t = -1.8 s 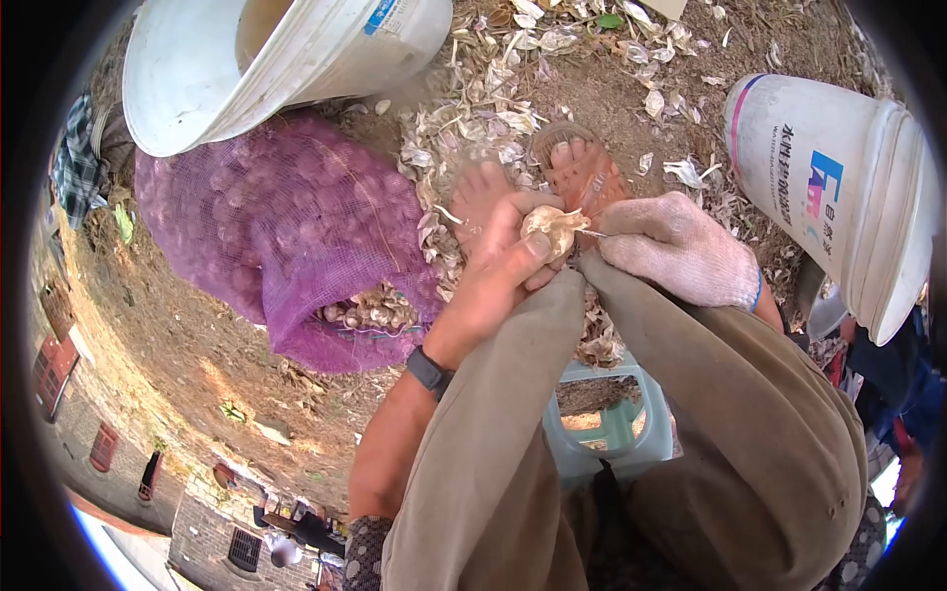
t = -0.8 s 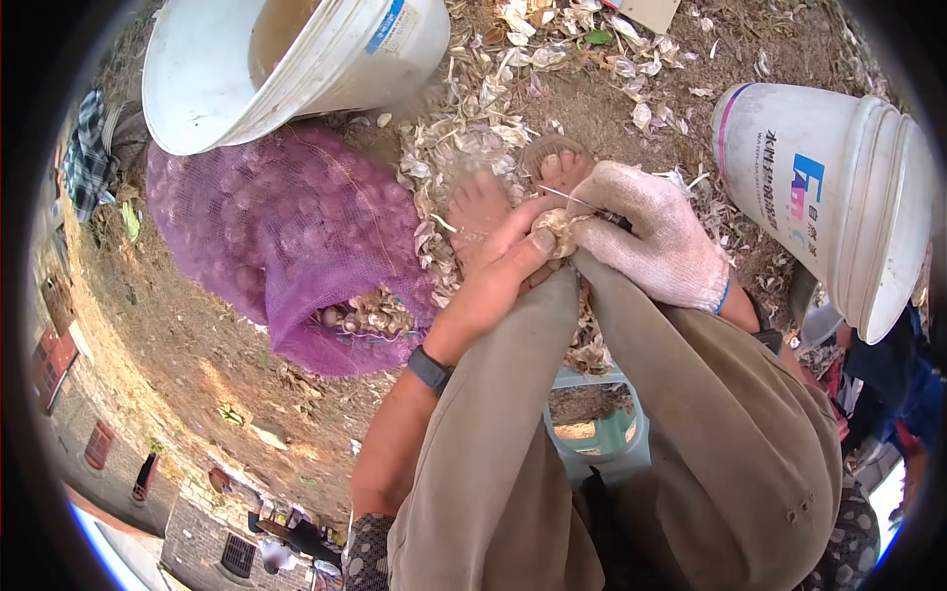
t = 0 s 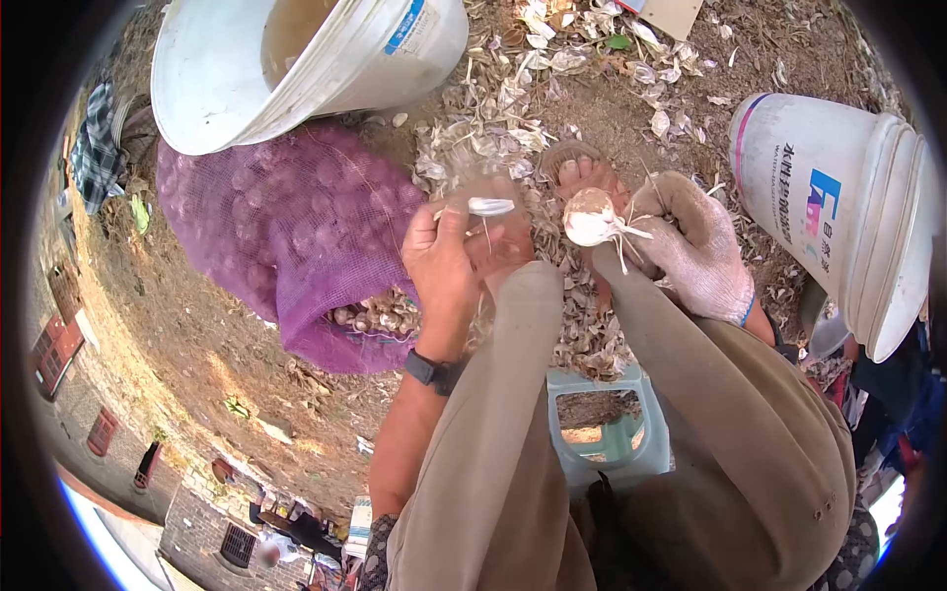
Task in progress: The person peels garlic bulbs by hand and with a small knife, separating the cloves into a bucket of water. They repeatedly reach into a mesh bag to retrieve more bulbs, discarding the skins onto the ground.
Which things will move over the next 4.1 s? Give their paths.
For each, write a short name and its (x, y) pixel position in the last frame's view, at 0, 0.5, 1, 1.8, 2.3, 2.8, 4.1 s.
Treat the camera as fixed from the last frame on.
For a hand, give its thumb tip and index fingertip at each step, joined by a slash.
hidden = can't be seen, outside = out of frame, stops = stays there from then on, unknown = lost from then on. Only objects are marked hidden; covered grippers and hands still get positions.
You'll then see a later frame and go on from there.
small knife: (658, 199) (628, 216) (651, 197) (663, 172) (670, 158) (609, 204) (619, 192)
garlic bulb: (590, 219) (577, 242) (578, 245) (572, 244) (585, 258) (589, 241) (599, 229)
left hand: (457, 200)/(465, 195) (597, 270)/(589, 205) (581, 276)/(585, 204) (570, 240)/(577, 227) (583, 273)/(591, 230) (575, 264)/(562, 218) (552, 251)/(553, 229)
right hand: (637, 226)/(637, 220) (621, 256)/(618, 247) (635, 237)/(633, 236) (609, 256)/(600, 228) (647, 182)/(637, 186) (593, 251)/(589, 221) (612, 245)/(603, 216)

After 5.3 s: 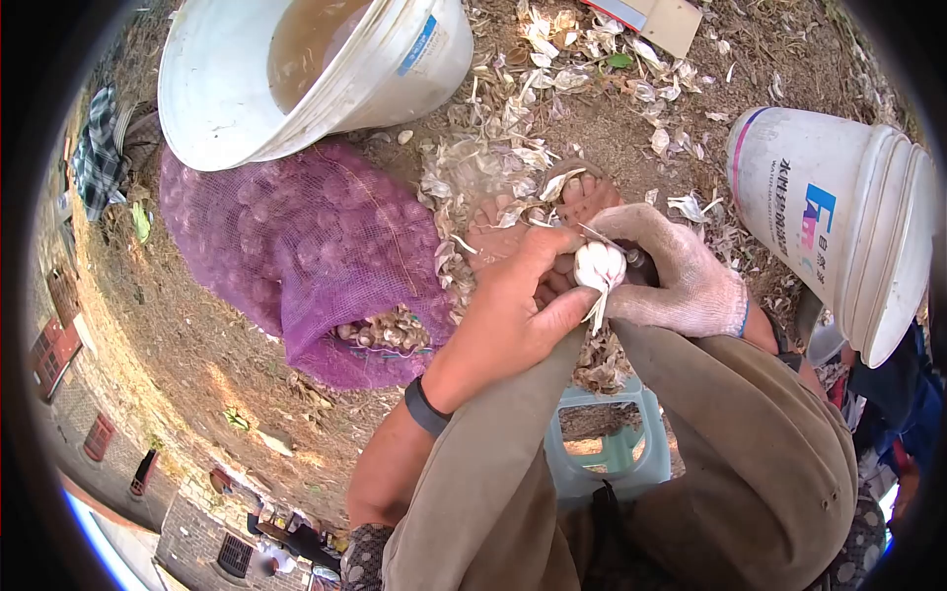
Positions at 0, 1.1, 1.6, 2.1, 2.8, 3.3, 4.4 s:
small knife: (607, 241) (586, 261) (580, 253) (580, 210) (650, 169) (689, 113) hidden
garlic bulb: (599, 266) (583, 288) (576, 293) (558, 287) (524, 265) (522, 271) (554, 276)
garlic clove: hidden hidden hidden (575, 257) (640, 202) hidden hidden
left hand: (584, 297)/(579, 239) (589, 326)/(574, 270) (591, 332)/(573, 276) (583, 323)/(566, 263) (539, 277)/(520, 246) (538, 289)/(517, 247) (539, 242)/(546, 246)
right hand: (606, 295)/(599, 230) (592, 311)/(589, 253) (583, 298)/(587, 248) (577, 260)/(573, 228) (657, 183)/(635, 195) (687, 144)/(650, 149) (581, 269)/(578, 241)

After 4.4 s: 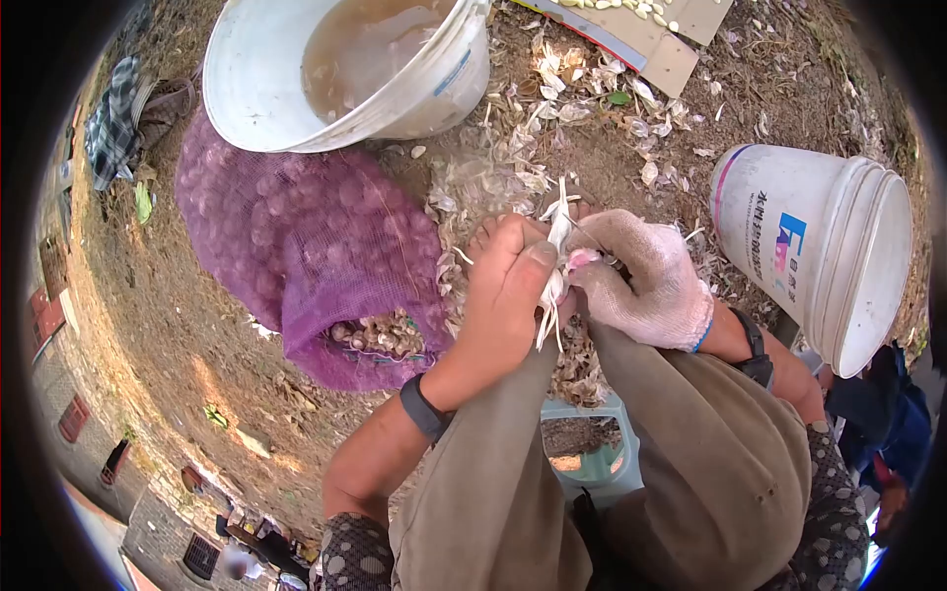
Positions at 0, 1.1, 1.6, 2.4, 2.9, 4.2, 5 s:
small knife: hidden (650, 194) (594, 232) (607, 215) (605, 217) (607, 228) (609, 227)
garlic bulb: (555, 278) (500, 247) (555, 252) (586, 255) (588, 257) (598, 286) (595, 280)
dry garlic stalk: hidden hidden hidden (632, 212) (631, 217) (635, 241) (641, 245)
left hand: (543, 249)/(548, 254) (526, 270)/(503, 230) (574, 287)/(555, 238) (599, 293)/(582, 238) (580, 281)/(570, 296) (582, 291)/(593, 272) (596, 292)/(594, 288)
right hand: (578, 272)/(578, 248) (637, 219)/(624, 207) (574, 271)/(578, 240) (605, 243)/(605, 229) (605, 245)/(601, 237) (612, 257)/(605, 251) (612, 263)/(608, 254)

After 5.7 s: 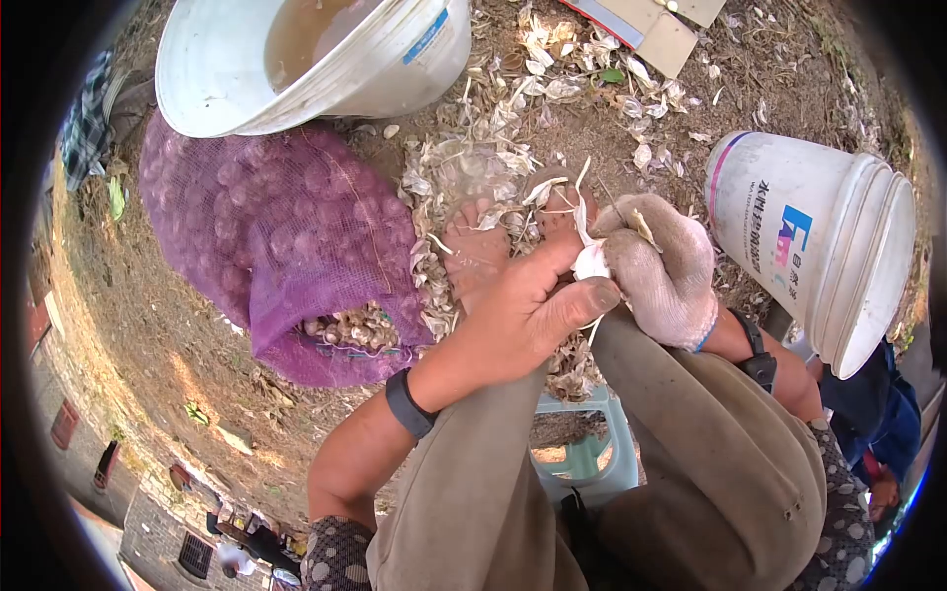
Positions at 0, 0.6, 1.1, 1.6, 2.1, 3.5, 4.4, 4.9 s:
small knife: (613, 205) (591, 191) (649, 183) (657, 176) (671, 178) (602, 226) (688, 180) (670, 191)
garlic bulb: (592, 266) (585, 274) (519, 279) hidden hidden (575, 266) (310, 224) hidden
dry garlic stalk: (644, 229) (617, 198) hidden hidden hidden hidden hidden hidden
left hand: (613, 298)/(605, 260) (596, 300)/(581, 272) (544, 307)/(567, 261) (628, 578)/(630, 558) (673, 549)/(683, 539) (565, 290)/(586, 247) (246, 223)/(340, 182) (227, 329)/(230, 315)
right hand: (610, 243)/(599, 225) (597, 227)/(579, 221) (659, 195)/(642, 211) (667, 197)/(655, 218) (675, 198)/(664, 216) (610, 253)/(605, 264) (698, 194)/(672, 200) (685, 199)/(674, 201)

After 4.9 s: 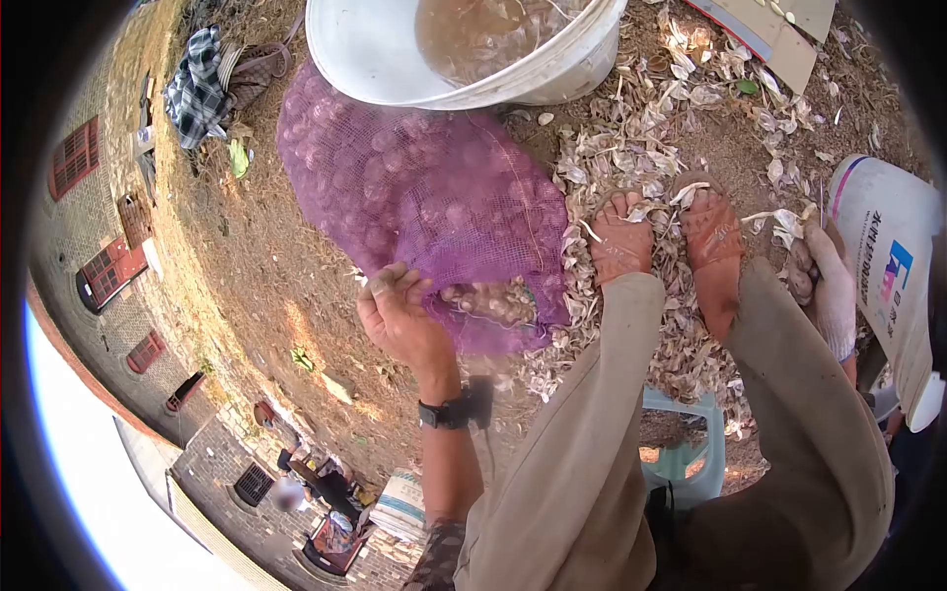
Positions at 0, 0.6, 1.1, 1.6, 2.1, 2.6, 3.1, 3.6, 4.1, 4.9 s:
small knife: (801, 212) (781, 223) (777, 218) (775, 220) (790, 225) (782, 217) (731, 232) (714, 235) (723, 231) (756, 207)
garlic bulb: hidden hidden hidden hidden hidden (486, 316) (660, 192) (679, 214) (698, 219) (680, 255)
left hand: (378, 283)/(382, 271) (426, 267)/(414, 257) (463, 277)/(454, 269) (472, 224)/(448, 207) (481, 278)/(455, 267) (470, 297)/(484, 293) (650, 173)/(673, 158) (675, 216)/(702, 178) (695, 219)/(720, 191) (687, 262)/(702, 228)
right hand: (813, 221)/(803, 222) (772, 239)/(760, 243) (771, 240)/(758, 248) (767, 238)/(756, 245) (780, 242)/(768, 247) (789, 243)/(774, 246) (750, 261)/(737, 252) (735, 257)/(726, 258) (740, 254)/(730, 259) (769, 232)/(757, 228)

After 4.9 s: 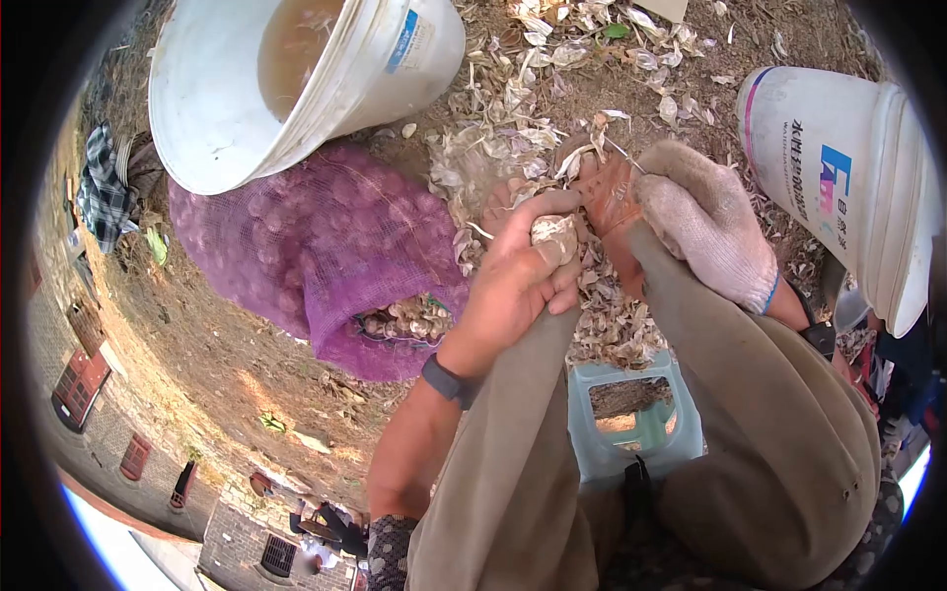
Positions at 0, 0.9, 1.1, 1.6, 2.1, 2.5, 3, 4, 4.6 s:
small knife: (629, 160) (590, 225) (597, 222) (618, 187) (617, 194) (609, 209) (646, 157) (619, 238) (605, 221)
garlic bulb: (553, 239) (547, 221) (560, 220) (574, 225) (587, 221) (579, 226) (560, 221) (562, 241) (591, 259)
left hand: (560, 246)/(576, 201) (506, 197)/(567, 183) (528, 197)/(582, 187) (560, 206)/(590, 186) (594, 231)/(596, 195) (560, 215)/(587, 188) (517, 192)/(564, 185) (509, 196)/(576, 210) (575, 221)/(601, 222)
right hand: (650, 184)/(638, 182) (629, 247)/(621, 241) (622, 237)/(614, 233) (623, 223)/(616, 210) (623, 215)/(619, 207) (621, 235)/(620, 221) (638, 184)/(648, 182) (623, 272)/(626, 259) (620, 274)/(624, 236)

